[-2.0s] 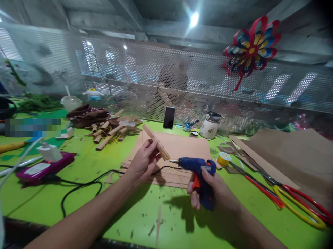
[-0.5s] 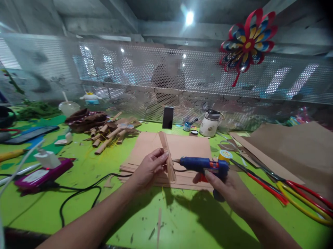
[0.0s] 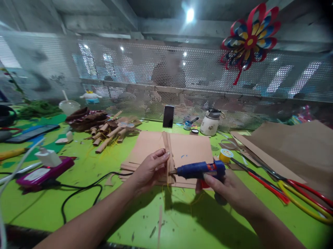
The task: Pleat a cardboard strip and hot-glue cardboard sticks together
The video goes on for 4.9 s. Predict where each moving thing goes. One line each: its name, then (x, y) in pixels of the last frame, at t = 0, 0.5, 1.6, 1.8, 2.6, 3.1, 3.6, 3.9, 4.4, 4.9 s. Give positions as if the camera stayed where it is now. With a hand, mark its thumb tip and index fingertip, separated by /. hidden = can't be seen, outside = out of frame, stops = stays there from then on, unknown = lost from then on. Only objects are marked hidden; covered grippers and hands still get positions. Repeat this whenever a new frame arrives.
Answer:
blue hot glue gun: (205, 171) (206, 169) (208, 179) (214, 167) (186, 130) (185, 139) stops
pleated cardboard strip: (169, 158) (170, 159) (169, 160) (167, 156) (167, 162) (171, 166) (178, 155) (181, 155) (175, 154) (175, 154)
yellow thread: (180, 201) (182, 204) (167, 192) hidden hidden hidden hidden hidden hidden hidden
left hand: (161, 158)/(164, 155) (163, 160)/(165, 157) (163, 160)/(162, 161) (160, 157)/(159, 157) (156, 154)/(156, 158) (161, 157)/(159, 160) (169, 155)/(166, 157) (173, 155)/(170, 157) (167, 154)/(167, 156) (174, 163)/(168, 156)
right hand: (195, 178)/(193, 196) (196, 174)/(189, 188) (198, 190)/(198, 199) (203, 172)/(200, 186) (174, 139)/(177, 135) (177, 146)/(179, 141) (169, 170)/(168, 175) (170, 173)/(174, 177) (172, 171)/(172, 175) (172, 171)/(173, 175)

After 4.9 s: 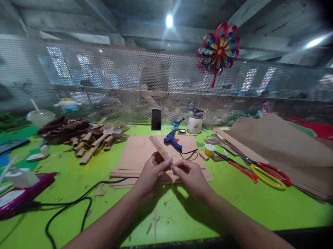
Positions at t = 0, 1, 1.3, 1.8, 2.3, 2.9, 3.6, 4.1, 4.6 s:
pleated cardboard strip: (163, 154) (162, 156) (161, 157) (161, 156) (161, 154) (164, 153) (164, 154) (170, 146) (191, 167)
left hand: (162, 162)/(157, 157) (159, 160)/(155, 159) (157, 159)/(153, 159) (156, 159)/(154, 159) (160, 160)/(157, 160) (162, 163)/(160, 159) (163, 165)/(162, 165) (159, 160)/(160, 150) (104, 131)/(109, 129)
right hand: (161, 169)/(163, 173) (159, 171)/(160, 174) (158, 174)/(158, 175) (159, 173)/(161, 178) (160, 174)/(160, 179) (158, 173)/(158, 180) (160, 174)/(161, 181) (165, 168)/(165, 175) (200, 186)/(204, 194)

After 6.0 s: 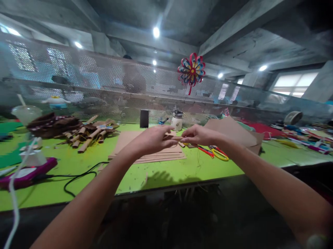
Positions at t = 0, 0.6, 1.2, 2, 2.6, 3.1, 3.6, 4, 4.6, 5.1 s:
pleated cardboard strip: (174, 139) (172, 142) (143, 148) (139, 156) (140, 157) (137, 159) (136, 157) (121, 133) (124, 149) (127, 153)
yellow thread: hidden hidden hidden hidden (176, 159) (184, 170) (193, 182) hidden hidden hidden
left hand: (166, 143)/(163, 134) (163, 147)/(158, 152) (149, 154)/(153, 154) (152, 161)/(151, 162) (156, 163)/(154, 164) (153, 162)/(151, 163) (152, 160)/(150, 161) (122, 137)/(123, 136) (137, 150)/(136, 153) (140, 157)/(136, 161)
right hand: (172, 143)/(175, 146) (169, 150)/(168, 149) (167, 153)/(170, 159) (164, 158)/(167, 164) (170, 161)/(174, 167) (178, 160)/(179, 165) (189, 159)/(189, 163) (178, 146)/(176, 149) (189, 143)/(190, 145) (196, 147)/(197, 147)

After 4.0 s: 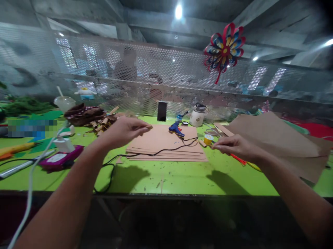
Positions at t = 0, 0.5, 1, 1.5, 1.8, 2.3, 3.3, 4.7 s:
pleated cardboard strip: (138, 127) (141, 144) (144, 149) (146, 152) (158, 153) (153, 153) (184, 145) (198, 135)
left hand: (139, 132)/(140, 131) (154, 148)/(153, 150) (158, 155)/(153, 158) (161, 156)/(158, 158) (161, 156)/(159, 159) (160, 158)/(162, 159) unknown
right hand: (207, 150)/(202, 152) (220, 146)/(219, 147) (226, 150)/(227, 150) (209, 145)/(206, 144) (171, 155)/(167, 152) (166, 158)/(166, 161) (191, 151)/(189, 152) (209, 142)/(205, 143)

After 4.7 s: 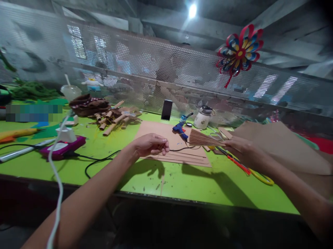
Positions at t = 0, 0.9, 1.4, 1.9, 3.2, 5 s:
pleated cardboard strip: (205, 140) (209, 140) (209, 144) hidden (207, 150) (209, 145)
left hand: (158, 144)/(157, 150) (151, 138)/(149, 144) (143, 142)/(143, 145) (139, 143)/(143, 141) (121, 137)/(122, 136) (109, 139)/(104, 133)
right hand: (216, 148)/(211, 148) (219, 149)/(215, 152) (219, 153)/(216, 155) unknown

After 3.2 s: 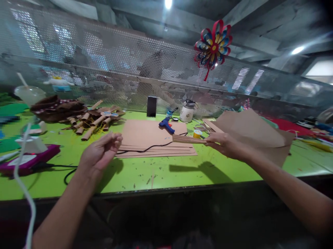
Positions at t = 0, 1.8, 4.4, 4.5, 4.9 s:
pleated cardboard strip: (189, 140) (192, 135) (139, 132) (142, 133) (156, 153)
yellow thread: hidden hidden hidden (151, 192) (211, 183)
left hand: (104, 139)/(104, 137) (89, 142)/(83, 136) (136, 133)/(133, 136) (139, 135)/(136, 138) (155, 153)/(153, 158)

